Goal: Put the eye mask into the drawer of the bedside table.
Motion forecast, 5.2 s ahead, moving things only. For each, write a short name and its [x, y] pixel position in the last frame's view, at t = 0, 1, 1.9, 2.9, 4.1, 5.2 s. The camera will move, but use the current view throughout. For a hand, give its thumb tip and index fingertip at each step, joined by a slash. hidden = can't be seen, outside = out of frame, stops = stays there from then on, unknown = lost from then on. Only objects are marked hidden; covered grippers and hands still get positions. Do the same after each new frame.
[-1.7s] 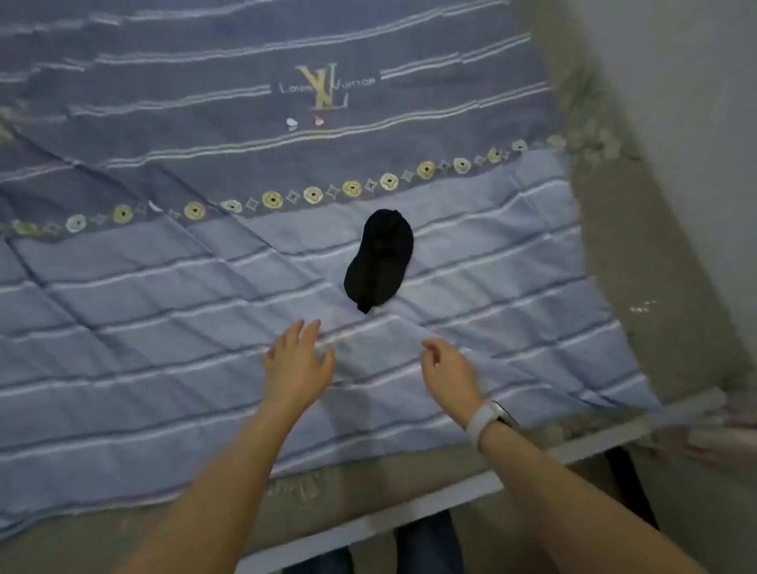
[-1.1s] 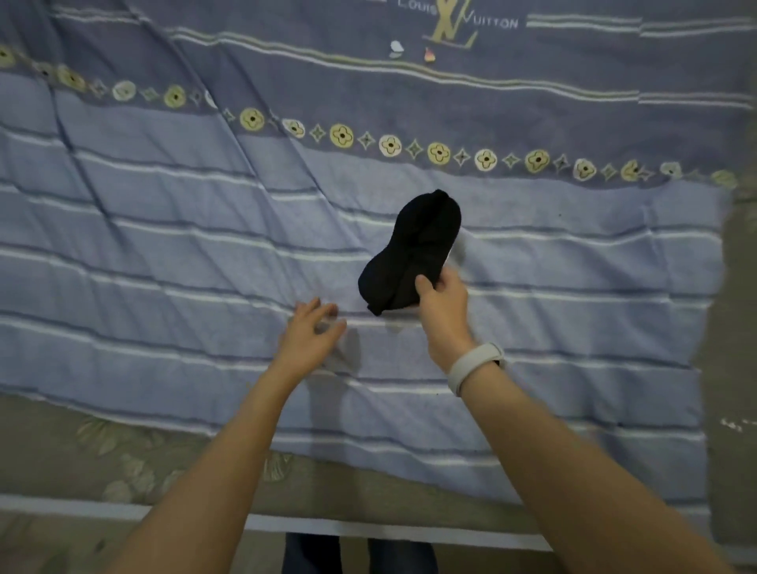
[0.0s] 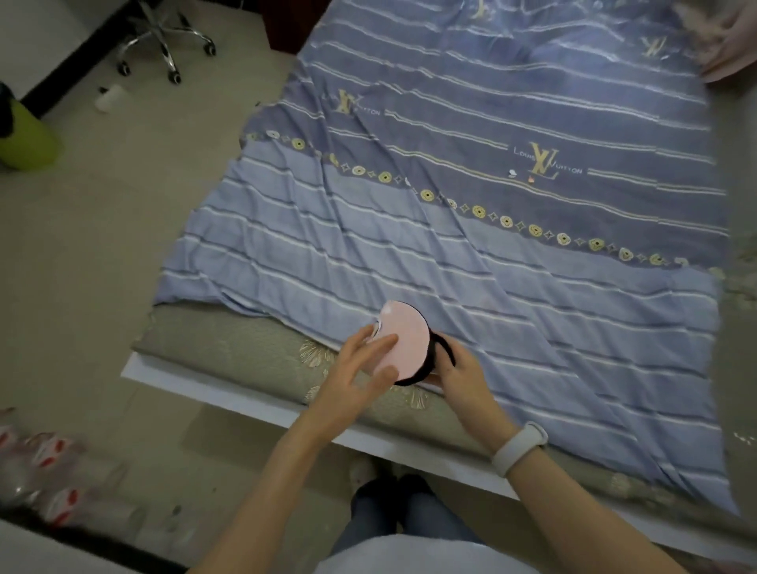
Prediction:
black and pink eye mask: [405, 341] [362, 371] [9, 410] outside outside outside
left hand: [398, 362]/[402, 334] [358, 371]/[331, 336] outside outside outside outside
right hand: [432, 340]/[418, 330] [380, 349]/[387, 372] [56, 395]/[57, 406] outside outside outside

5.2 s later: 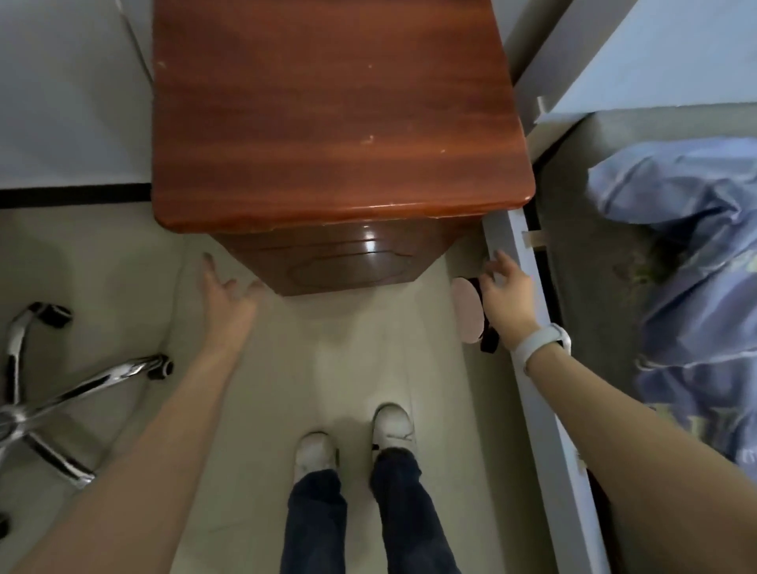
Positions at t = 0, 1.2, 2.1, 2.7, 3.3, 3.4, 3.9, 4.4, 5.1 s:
black and pink eye mask: [470, 310] [458, 326] [340, 374] [334, 373] [359, 294] [360, 288] [300, 258] [270, 283] [269, 273]
wooden bedside table drawer: [355, 233] [363, 265] [363, 262] [363, 262] [364, 267] [363, 262] [362, 287] stops
left hand: [259, 286]/[209, 256] [278, 325]/[226, 298] [322, 349]/[315, 344] [314, 318]/[318, 308] [296, 328]/[291, 298] [283, 324]/[287, 306] [282, 364]/[292, 336] [285, 355]/[284, 345] [286, 366]/[285, 351]
right hand: [485, 276]/[495, 250] [485, 309]/[486, 277] [460, 363]/[439, 338] [338, 303]/[324, 331] [378, 285]/[371, 280] [382, 283]/[377, 278] [328, 256]/[320, 251] [298, 270]/[298, 268] [359, 343]/[354, 322]

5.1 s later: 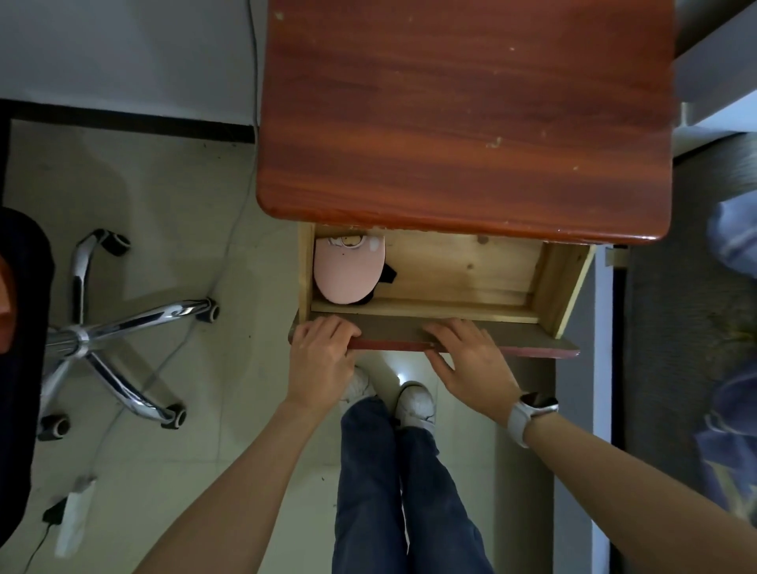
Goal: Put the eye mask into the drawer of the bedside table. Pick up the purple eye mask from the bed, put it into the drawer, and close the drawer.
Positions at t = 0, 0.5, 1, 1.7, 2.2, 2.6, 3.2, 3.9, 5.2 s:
purple eye mask: hidden hidden outside outside outside outside [737, 318] [490, 345] [445, 279]
left hand: [349, 356]/[353, 343] [355, 356]/[355, 333] outside outside outside outside outside [485, 287]/[479, 312] [387, 326]/[375, 311]
right hand: [428, 350]/[424, 325] [441, 356]/[436, 323] outside outside outside outside outside [520, 336]/[511, 340] [474, 289]/[462, 286]

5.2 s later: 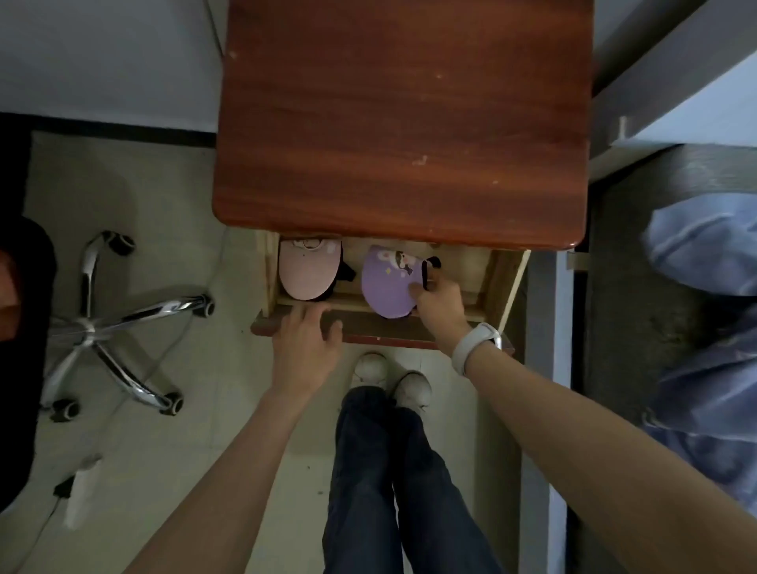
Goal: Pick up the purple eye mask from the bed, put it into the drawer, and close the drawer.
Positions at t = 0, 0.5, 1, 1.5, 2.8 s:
purple eye mask: [394, 281] [374, 270] [374, 270] [374, 270] hidden
wooden bedside table drawer: [384, 298] [384, 298] [384, 298] [383, 294] [393, 245]
left hand: [337, 321]/[329, 308] [349, 349]/[343, 334] [344, 353]/[324, 288] [321, 335]/[335, 291] [327, 245]/[331, 167]
right hand: [417, 290]/[407, 286] [397, 269]/[398, 259] [389, 279]/[411, 276] [442, 356]/[434, 337] [469, 241]/[471, 194]

